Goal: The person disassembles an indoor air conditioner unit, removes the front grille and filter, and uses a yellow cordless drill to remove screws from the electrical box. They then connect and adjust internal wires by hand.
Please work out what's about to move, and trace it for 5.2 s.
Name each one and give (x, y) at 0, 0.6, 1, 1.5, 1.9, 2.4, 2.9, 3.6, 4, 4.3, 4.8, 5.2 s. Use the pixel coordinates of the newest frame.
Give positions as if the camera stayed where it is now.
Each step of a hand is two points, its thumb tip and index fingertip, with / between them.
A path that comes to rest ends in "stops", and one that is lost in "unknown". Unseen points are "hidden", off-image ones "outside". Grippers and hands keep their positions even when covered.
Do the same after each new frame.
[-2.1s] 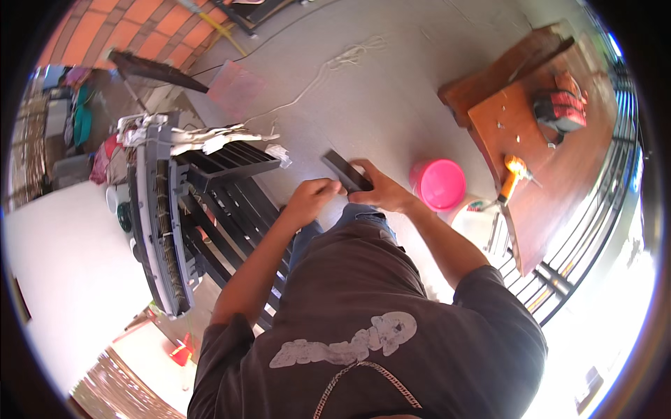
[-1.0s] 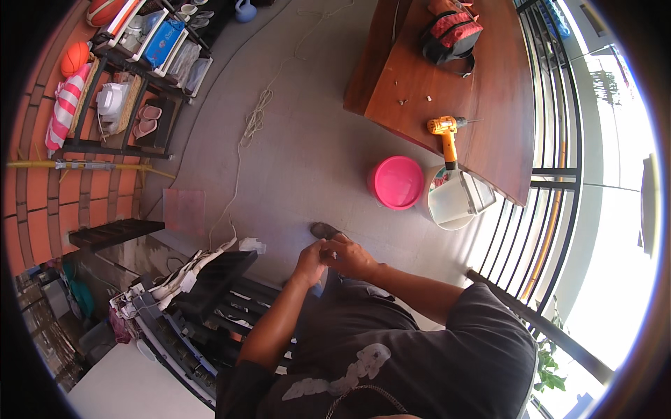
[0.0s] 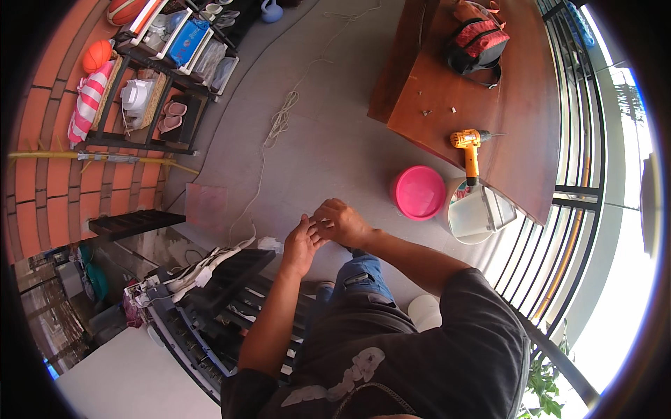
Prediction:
indoor air conditioner unit: (178, 335) (178, 335) (191, 380) (220, 408) (229, 391) (193, 366) (189, 363) (208, 365) (207, 364) (200, 365) (205, 365) (212, 364)
left hand: (302, 215)/(321, 218) (256, 307)/(265, 301) (248, 398)/(249, 392) (255, 390)/(243, 399) (256, 395)/(242, 403) (251, 397)/(238, 407) (254, 401)/(242, 406) (252, 404)/(247, 405) (250, 405)/(246, 406) (251, 406)/(246, 406) (250, 407)/(246, 406) (261, 398)/(245, 402)
right hand: (323, 224)/(320, 215) (428, 108)/(445, 108) (255, 155)/(260, 149) (238, 414)/(235, 413) (238, 404)/(232, 401) (216, 410)/(212, 406) (218, 416)/(213, 410) (223, 418)/(217, 413) (223, 418)/(215, 412) outside/(214, 414) (222, 418)/(215, 413) (218, 413)/(213, 409)

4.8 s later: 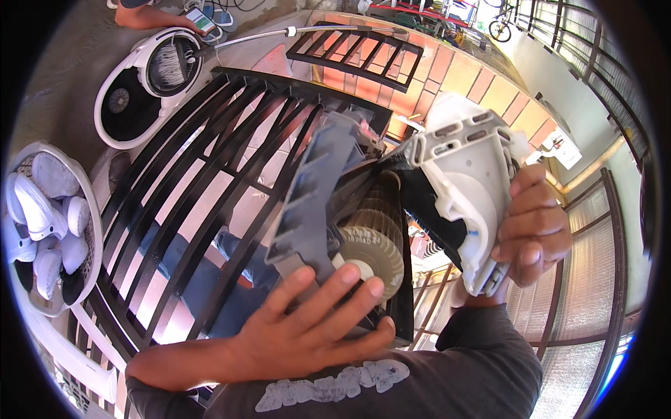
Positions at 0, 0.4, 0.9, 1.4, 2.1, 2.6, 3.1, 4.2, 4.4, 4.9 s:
indoor air conditioner unit: (388, 215) (398, 239) (391, 275) (351, 212) (339, 194) (326, 183) (313, 167) (380, 220) (395, 232) (405, 238)
left hand: (366, 333)/(376, 320) (324, 328)/(365, 308) (290, 305)/(356, 286) (299, 319)/(331, 287) (295, 317)/(294, 321) (282, 319)/(242, 324) (256, 332)/(217, 353) (281, 299)/(326, 266) (286, 284)/(340, 263) (301, 281)/(349, 263)
right hand: (528, 265)/(502, 252) (531, 217)/(503, 215) (552, 163)/(501, 169) (572, 192)/(552, 112) (568, 194)/(553, 117) unknown

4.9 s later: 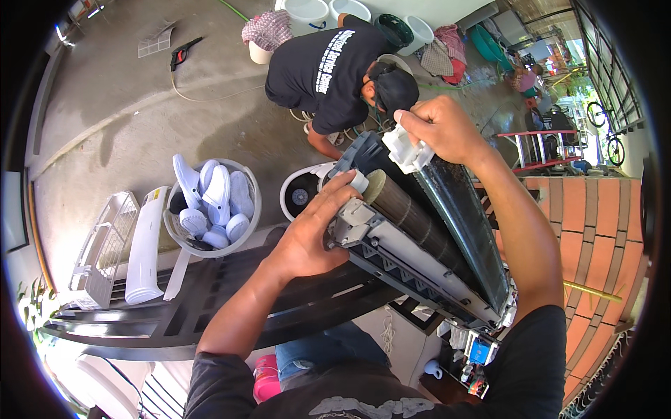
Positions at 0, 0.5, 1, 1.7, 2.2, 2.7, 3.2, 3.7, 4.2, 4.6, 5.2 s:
indoor air conditioner unit: (425, 230) (415, 222) (410, 233) (414, 237) (413, 234) (405, 222) (414, 237) (431, 247) (457, 267) (451, 253) (466, 271)
left hand: (342, 249)/(360, 196) (343, 248)/(361, 190) (351, 240)/(363, 178) (351, 239)/(363, 177) (375, 231)/(372, 174) (375, 246)/(381, 184) (346, 242)/(360, 181) (305, 205)/(300, 152) (478, 236)/(493, 223) (486, 241)/(490, 229) (499, 264)/(497, 252)
right hand: (398, 117)/(418, 141) (402, 112)/(424, 136) (405, 107)/(434, 126) (407, 108)/(435, 127) (420, 108)/(446, 126) (417, 128)/(442, 147) (469, 146)/(466, 135) (434, 376)/(433, 378) (321, 397)/(318, 395) outside outside

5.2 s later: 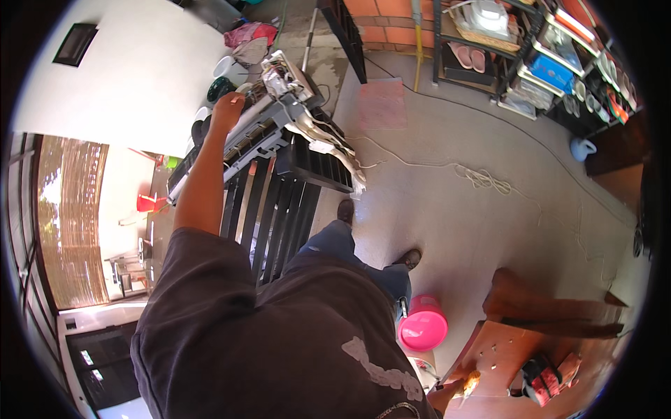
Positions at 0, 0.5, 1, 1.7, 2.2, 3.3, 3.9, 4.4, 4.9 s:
yellow cordless drill: (469, 384) (506, 374) (480, 168) (434, 84) outside (217, 31) (213, 38) (218, 36) (209, 39)
left hand: (243, 98)/(243, 96) (274, 84)/(270, 90) (278, 94)/(280, 87) (260, 78)/(265, 76) (250, 89)/(251, 83) (260, 99)/(256, 93) stops
right hand: (469, 344)/(468, 356) (485, 310)/(490, 321) (483, 187)/(491, 189) (445, 102)/(447, 104) outside (235, 36)/(240, 38) (228, 40)/(234, 42) (236, 38)/(239, 41) (229, 41)/(235, 40)

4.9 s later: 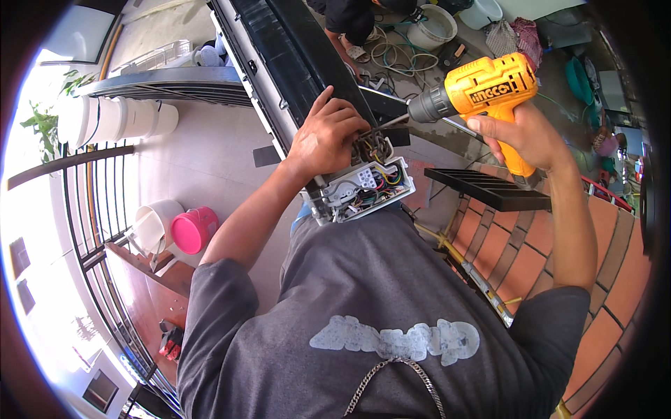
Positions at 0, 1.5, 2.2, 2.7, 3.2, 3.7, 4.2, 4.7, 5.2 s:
yellow cordless drill: (490, 91) (520, 100) (498, 104) (497, 93) (500, 103) (505, 115) (552, 169) (442, 189) (438, 200)
left hand: (350, 138)/(366, 129) (363, 128)/(364, 121) (368, 126)/(368, 121) (351, 101)/(355, 101) (360, 134)/(369, 126) (361, 134)/(371, 125) (296, 113)/(305, 121) (323, 197)/(324, 185) (329, 193)/(339, 180)
right hand: (469, 125)/(473, 124) (501, 119)/(498, 115) (479, 127)/(478, 123) (477, 119)/(479, 119) (480, 129)/(480, 128) (488, 135)/(485, 131) (524, 194)/(521, 174) (423, 221)/(420, 192) (417, 231)/(416, 202)

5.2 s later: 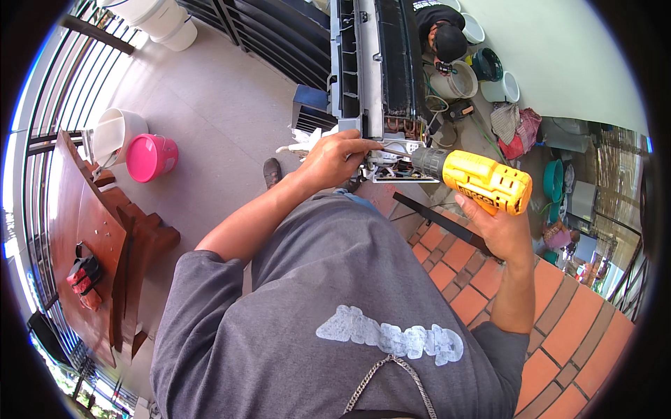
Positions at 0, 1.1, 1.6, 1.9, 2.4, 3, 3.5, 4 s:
yellow cordless drill: (483, 181) (466, 158) (481, 176) (529, 226) (429, 197) (130, 208) (99, 215) (93, 213)
left hand: (362, 154)/(379, 147) (350, 132)/(354, 140) (341, 134)/(353, 149) (350, 130)/(368, 152) (255, 190)/(260, 194) (117, 240)/(115, 237) (118, 244)/(111, 239) (117, 247)/(110, 242)
right hand: (459, 201)/(462, 180) (452, 181)/(452, 154) (459, 196)/(468, 171) (489, 236)/(496, 215) (408, 209)/(408, 198) (153, 208)/(138, 193) (109, 203)/(99, 199) (116, 207)/(110, 200)

